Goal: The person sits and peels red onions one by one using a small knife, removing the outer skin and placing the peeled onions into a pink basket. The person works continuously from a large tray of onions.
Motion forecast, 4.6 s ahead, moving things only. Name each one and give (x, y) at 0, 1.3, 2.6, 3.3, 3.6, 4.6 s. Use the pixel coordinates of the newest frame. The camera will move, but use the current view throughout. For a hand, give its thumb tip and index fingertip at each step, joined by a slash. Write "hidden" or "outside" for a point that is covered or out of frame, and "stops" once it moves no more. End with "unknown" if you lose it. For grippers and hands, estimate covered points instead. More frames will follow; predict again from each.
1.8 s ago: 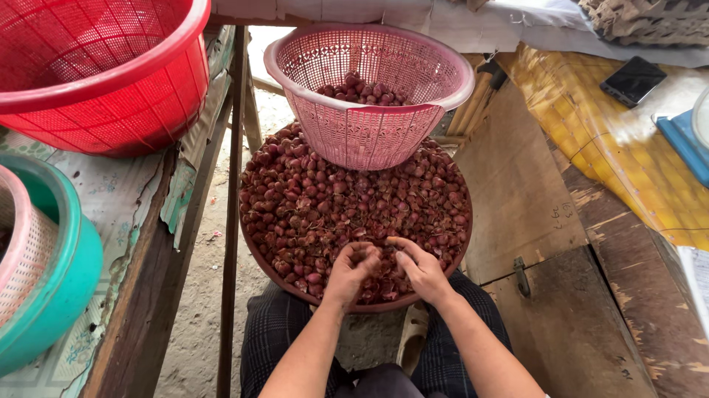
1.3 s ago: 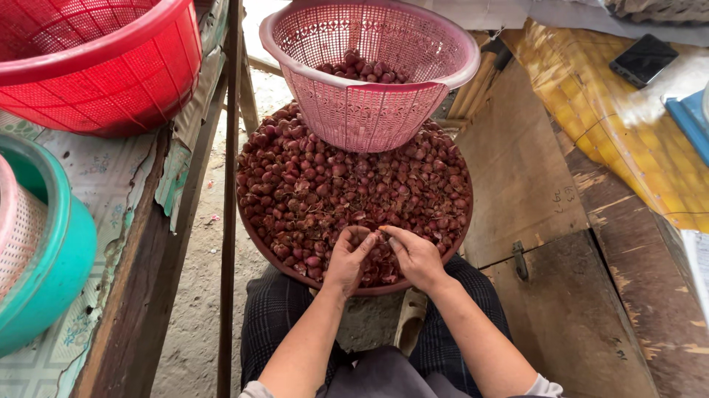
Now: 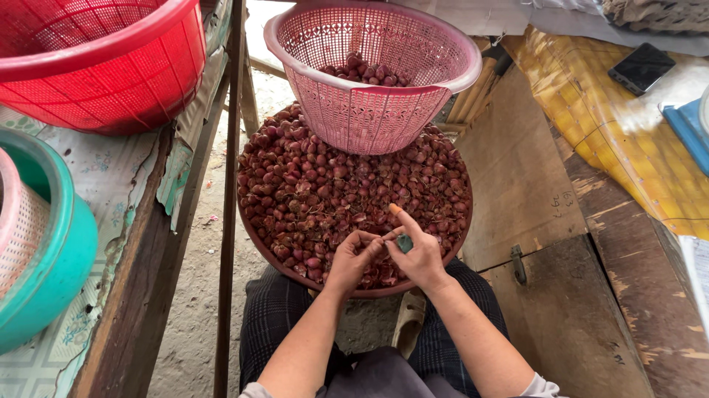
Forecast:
small knife with teal handle: (404, 242) (403, 246) (390, 244) (401, 232) (400, 237) (394, 209)
small red onion: (378, 241) (380, 241) (373, 242) (376, 236) (374, 242) (369, 220)
left hand: (378, 241)/(379, 240) (378, 245)/(377, 232) (376, 242)/(378, 237) (368, 236)/(370, 226) (377, 240)/(376, 233) (364, 223)/(363, 218)
right hand: (387, 241)/(393, 204) (400, 234)/(391, 227) (385, 245)/(387, 240) (386, 231)/(385, 231) (380, 243)/(382, 235) (379, 210)/(383, 212)

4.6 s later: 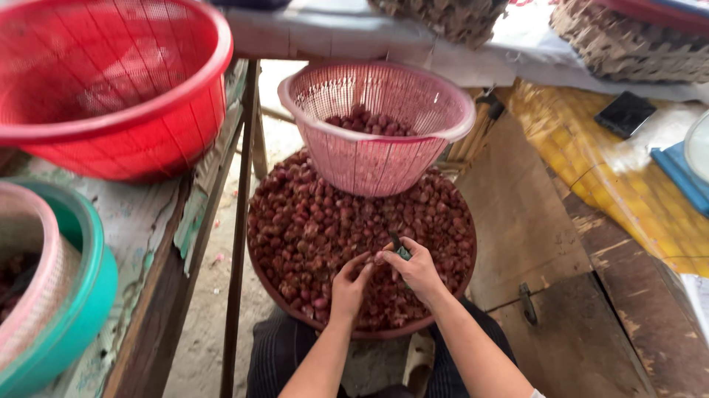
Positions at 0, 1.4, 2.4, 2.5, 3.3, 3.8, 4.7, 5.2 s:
small knife with teal handle: (400, 249) (391, 273) (396, 277) (401, 273) (390, 273) (398, 263) (388, 274) (392, 276)
small red onion: (376, 260) (372, 265) (380, 275) (384, 270) hidden hidden hidden hidden
left hand: (370, 263)/(369, 258) (373, 269)/(372, 264) (373, 267)/(374, 267) (367, 262)/(369, 264) (352, 267)/(355, 263) (368, 271)/(372, 270) stops
right hand: (385, 250)/(389, 252) (386, 273)/(382, 262) (379, 277)/(381, 269) (381, 273)/(382, 263) (374, 280)/(373, 271) (382, 267)/(383, 260) (380, 274)/(377, 267) (377, 273)/(379, 246)

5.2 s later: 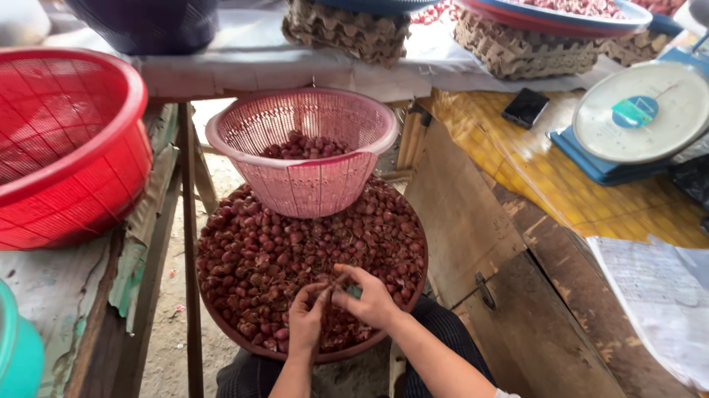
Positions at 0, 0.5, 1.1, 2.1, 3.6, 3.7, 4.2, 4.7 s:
small knife with teal handle: (352, 291) (353, 286) (363, 281) (369, 301) outside outside (394, 294) (368, 286)
left hand: (328, 290)/(330, 288) (332, 291)/(332, 294) (327, 287)/(330, 283) (335, 276)/(348, 269) (300, 384)/outside (305, 396)/outside (287, 323)/(279, 314) (151, 307)/(130, 269)
right hand: (338, 291)/(336, 264) (343, 288)/(338, 262) (354, 277)/(351, 256) (360, 279)/(350, 275) outside/(299, 392) outside (377, 299)/(376, 291) (355, 283)/(357, 273)

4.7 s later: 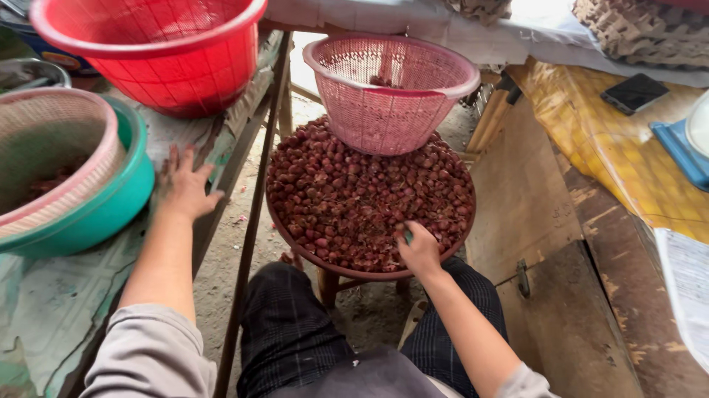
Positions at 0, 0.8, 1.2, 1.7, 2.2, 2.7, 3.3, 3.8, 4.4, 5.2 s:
small knife with teal handle: (408, 235) (406, 212) (400, 225) (399, 198) (394, 215) hidden hidden (403, 224) (387, 241) (381, 234)
small red onion: hidden hidden hidden hidden (377, 214) (378, 217) (372, 222) (393, 219) (372, 224) (369, 223)
left hand: (227, 192)/(219, 157) (317, 202)/(314, 188) (384, 216)/(383, 223) (362, 223)/(354, 228) (369, 215)/(372, 213) (374, 218)/(374, 216) (371, 219)/(370, 218) (370, 218)/(369, 221) (374, 216)/(368, 224) (351, 200)/(361, 201)
right hand: (396, 229)/(400, 221) (384, 204)/(397, 193) (383, 223)/(384, 221) (388, 199)/(398, 189) (378, 218)/(379, 211) (386, 219)/(385, 206) (380, 225)/(379, 218) (388, 219)/(390, 222) (379, 224)/(375, 229) (375, 233)/(376, 222)

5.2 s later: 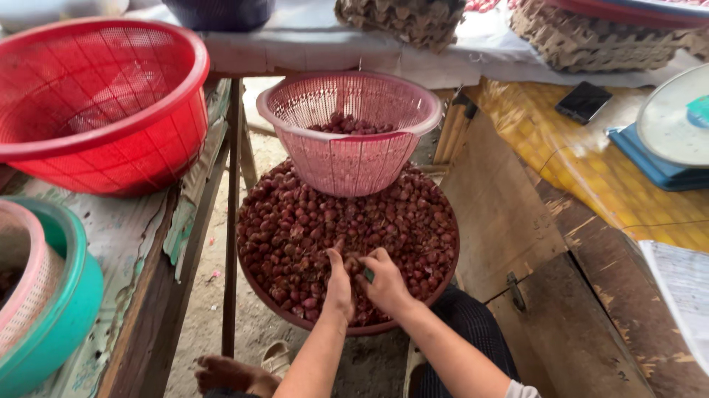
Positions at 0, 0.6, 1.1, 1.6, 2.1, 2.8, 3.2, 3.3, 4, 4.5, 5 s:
small knife with teal handle: (368, 274) (419, 138) (376, 239) (385, 252) (383, 253) (388, 263) (383, 264) (381, 262) (378, 265) (375, 262) hidden
small red onion: (353, 264) (367, 87) hidden hidden hidden hidden hidden hidden hidden hidden hidden
left hand: (331, 247)/(341, 243) (371, 302)/(382, 288) (361, 278)/(361, 267) (358, 264)/(358, 257) (365, 267)/(364, 260) (365, 264)/(368, 256) (360, 263)/(363, 257) (361, 262)/(363, 257) (363, 264)/(362, 264) (360, 259)/(357, 257) (366, 261)/(363, 260)
right hand: (361, 274)/(360, 261) (400, 133)/(402, 110) (372, 242)/(374, 228) (373, 255)/(372, 247) (369, 256)/(371, 261) (371, 263)/(377, 259) (367, 264)/(373, 261) (367, 264)/(372, 261) (366, 266)/(368, 259) (370, 262)/(365, 249) (373, 261)/(369, 252)

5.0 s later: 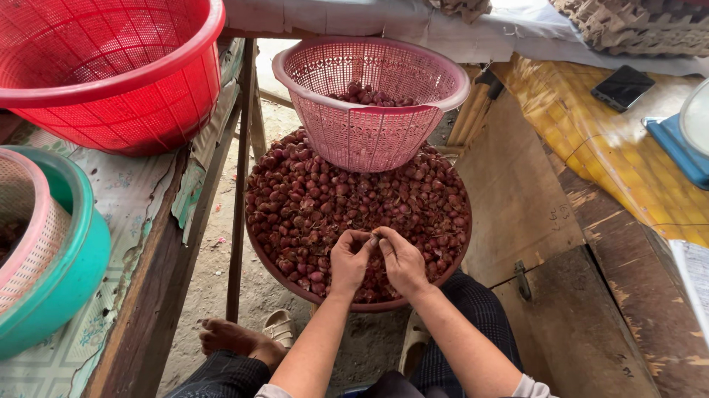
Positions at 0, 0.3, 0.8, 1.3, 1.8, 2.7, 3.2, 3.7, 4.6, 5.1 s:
small knife with teal handle: hidden hidden hidden hidden (394, 262) (407, 228) (413, 211) (409, 224) (392, 238) (382, 249)
small red onion: (373, 237) (372, 239) (379, 235) (373, 235) (377, 238) (394, 233) hidden hidden hidden hidden
left hand: (374, 238)/(371, 237) (372, 241)/(369, 238) (369, 237)/(369, 233) (368, 237)/(367, 231) (371, 239)/(369, 232) (368, 242)/(368, 240) (346, 233)/(351, 243) (364, 242)/(366, 239) (363, 234)/(366, 235) (360, 235)/(365, 234)
right hand: (382, 239)/(378, 229) (383, 239)/(375, 232) (393, 233)/(384, 229) (385, 240)/(375, 233) (390, 240)/(382, 233) (394, 237)/(397, 229) (409, 213)/(413, 201) (408, 227)/(404, 205) (374, 239)/(374, 231) (367, 250)/(367, 239)

